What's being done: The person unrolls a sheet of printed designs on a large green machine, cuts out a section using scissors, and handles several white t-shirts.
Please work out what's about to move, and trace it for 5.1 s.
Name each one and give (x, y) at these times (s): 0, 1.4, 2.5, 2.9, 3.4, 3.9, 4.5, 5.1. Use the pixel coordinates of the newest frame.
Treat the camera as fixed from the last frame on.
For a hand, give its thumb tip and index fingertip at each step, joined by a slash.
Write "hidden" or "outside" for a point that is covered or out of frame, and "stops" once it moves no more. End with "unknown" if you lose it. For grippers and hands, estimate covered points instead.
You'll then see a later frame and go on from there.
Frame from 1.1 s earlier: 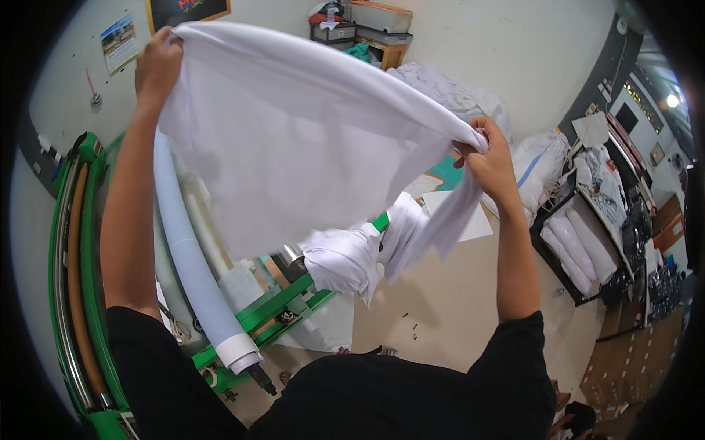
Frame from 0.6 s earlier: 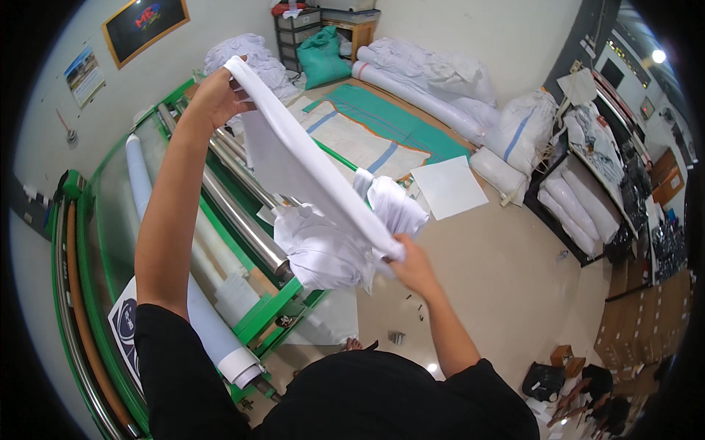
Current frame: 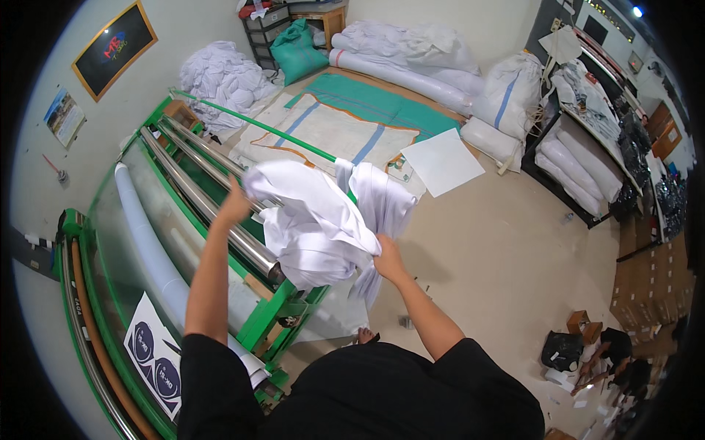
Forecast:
white fabric piece: (314, 209) (304, 245) stops
white fabric piece: (384, 203) (347, 203) (257, 276) (288, 291) (282, 297) (270, 317) (277, 325) (303, 333)
left hand: (248, 198)/(228, 176) (298, 310)/(293, 296) (167, 285)/(178, 278) (203, 304)/(209, 299) (184, 317)/(188, 314) (185, 325)/(189, 320) (193, 350)/(196, 341) (272, 323)/(281, 322)
right hand: (370, 254)/(369, 237) (379, 126)/(358, 135) (398, 194)/(395, 200) (372, 238)/(372, 224) (383, 234)/(379, 231) (351, 279)/(349, 274) (357, 273)/(351, 275) (300, 313)/(304, 312)

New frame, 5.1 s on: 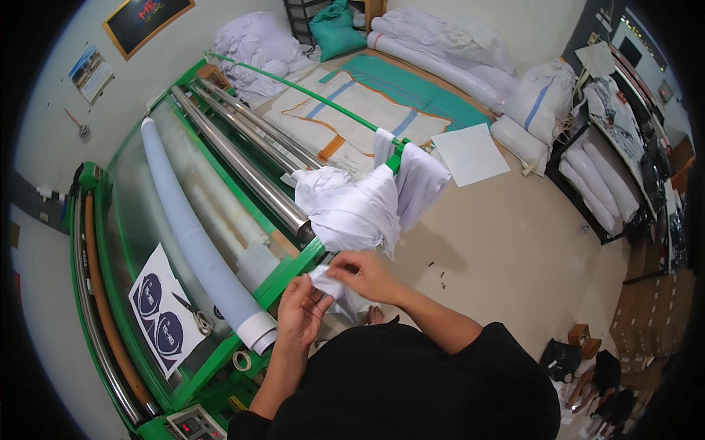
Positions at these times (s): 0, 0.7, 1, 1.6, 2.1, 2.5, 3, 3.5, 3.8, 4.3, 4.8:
white fabric piece: (334, 288) (308, 243) (303, 266) (302, 283) (287, 280) (315, 230) (241, 391) (201, 420) (192, 430) outside (121, 419)
left hand: (300, 276)/(309, 277) (139, 311)/(143, 299) (129, 306)/(134, 296) (149, 331)/(154, 332) (140, 331)/(142, 331) (311, 319)/(290, 289) (244, 392)/(228, 359) outside/(156, 432) outside/(152, 434) unknown
right hand: (333, 267)/(336, 267) (535, 159)/(515, 149) (525, 144)/(505, 139) (497, 160)/(489, 162) (500, 133)/(491, 134) (339, 193)/(326, 177) (252, 411)/(260, 385) (317, 398)/(313, 392) (282, 381)/(275, 377) (186, 359)/(181, 348) (152, 300)/(160, 273)

